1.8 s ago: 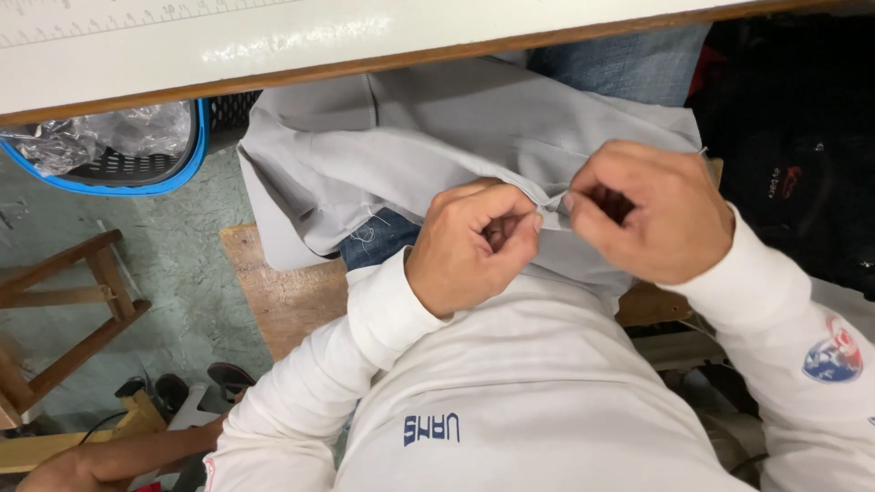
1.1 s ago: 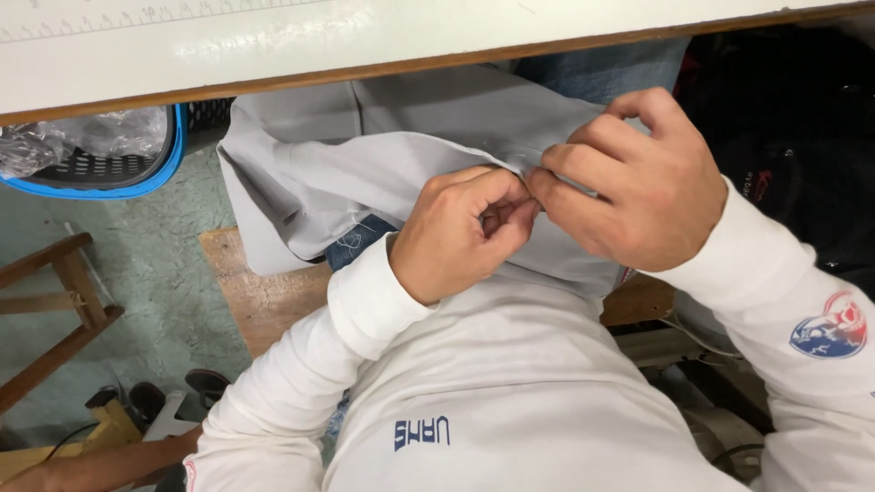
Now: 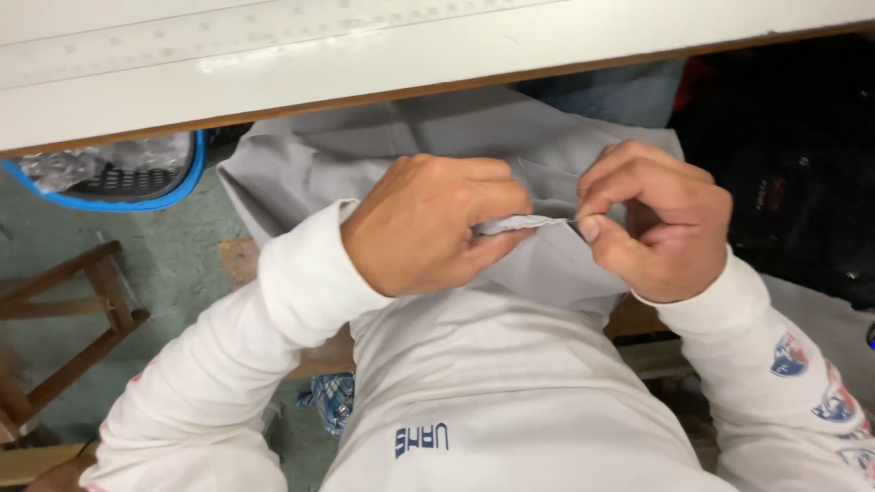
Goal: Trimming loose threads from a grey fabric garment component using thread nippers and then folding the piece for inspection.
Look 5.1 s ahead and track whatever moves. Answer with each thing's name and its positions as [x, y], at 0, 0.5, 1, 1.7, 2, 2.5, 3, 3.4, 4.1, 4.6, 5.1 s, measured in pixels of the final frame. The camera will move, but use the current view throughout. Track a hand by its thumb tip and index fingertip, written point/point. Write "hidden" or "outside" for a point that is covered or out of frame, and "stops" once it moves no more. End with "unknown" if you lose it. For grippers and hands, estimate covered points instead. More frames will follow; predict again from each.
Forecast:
grey fabric garment piece: [472, 153] [504, 177] [488, 157] [473, 182] [473, 187] [446, 186] [452, 177] [455, 173] [475, 172] [490, 171] [481, 173]
left hand: [529, 230]/[505, 227] [500, 216]/[478, 221] [502, 230]/[495, 225] [450, 208]/[454, 208] [459, 223]/[462, 229] [489, 259]/[456, 271] [477, 237]/[462, 257] [466, 235]/[467, 246] [490, 227]/[467, 228] [515, 239]/[499, 237] [520, 251]/[505, 229]
right hand: [581, 209]/[587, 218] [631, 223]/[634, 202] [572, 220]/[576, 230] [596, 253]/[582, 216] [630, 255]/[644, 205] [498, 228]/[515, 225] [504, 221]/[510, 205] [497, 215]/[498, 217] [541, 244]/[541, 212] [559, 222]/[568, 227] [533, 246]/[551, 227]

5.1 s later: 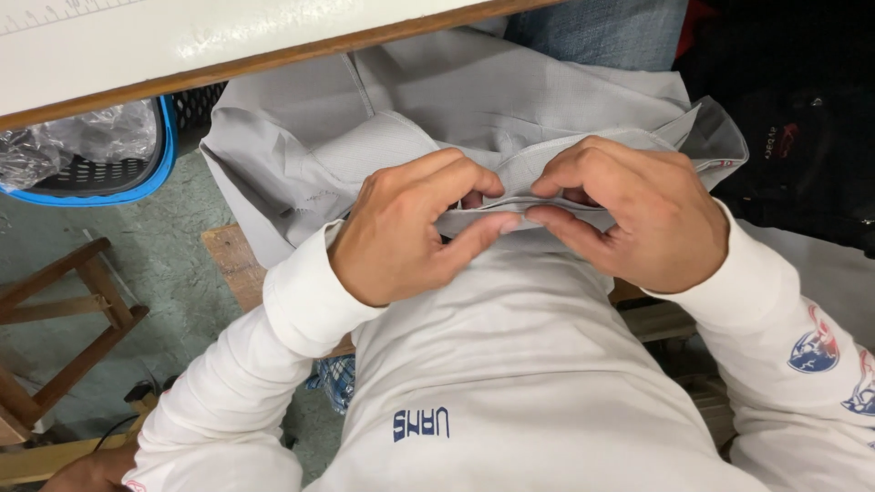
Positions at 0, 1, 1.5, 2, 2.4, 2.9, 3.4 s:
grey fabric garment piece: [465, 134] [449, 133] [449, 131] [453, 124] [497, 155] stops
left hand: [513, 218]/[495, 195] [521, 220]/[516, 210] [521, 219]/[518, 207] [515, 213]/[507, 207] [432, 205]/[443, 195] [160, 177]/[164, 173] [353, 182]/[338, 127]
right hand: [527, 211]/[546, 189] [582, 206]/[587, 206] [574, 219]/[579, 213] [597, 217]/[592, 217] [695, 200]/[693, 144] [805, 179]/[809, 151] [753, 161]/[772, 140]

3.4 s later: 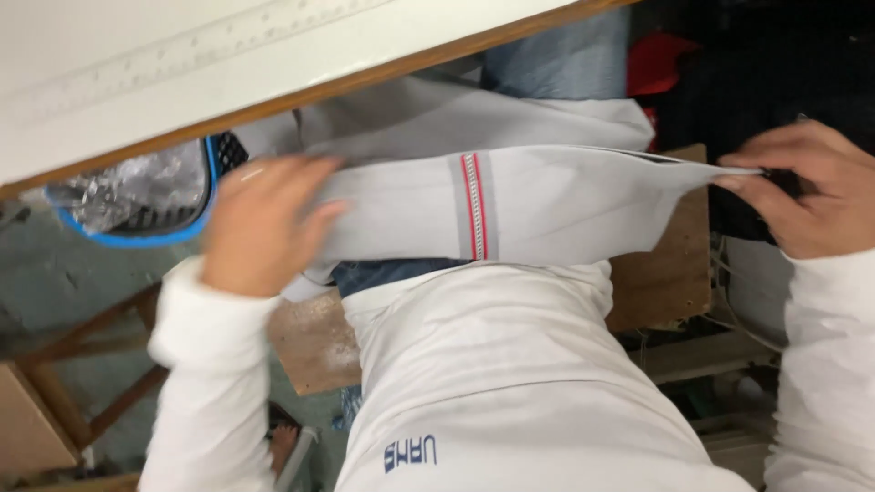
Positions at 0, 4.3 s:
grey fabric garment piece: [472, 184] [418, 220]
left hand: [346, 205]/[335, 162] [89, 208]/[101, 209]
right hand: [715, 173]/[730, 153] [805, 278]/[796, 237]

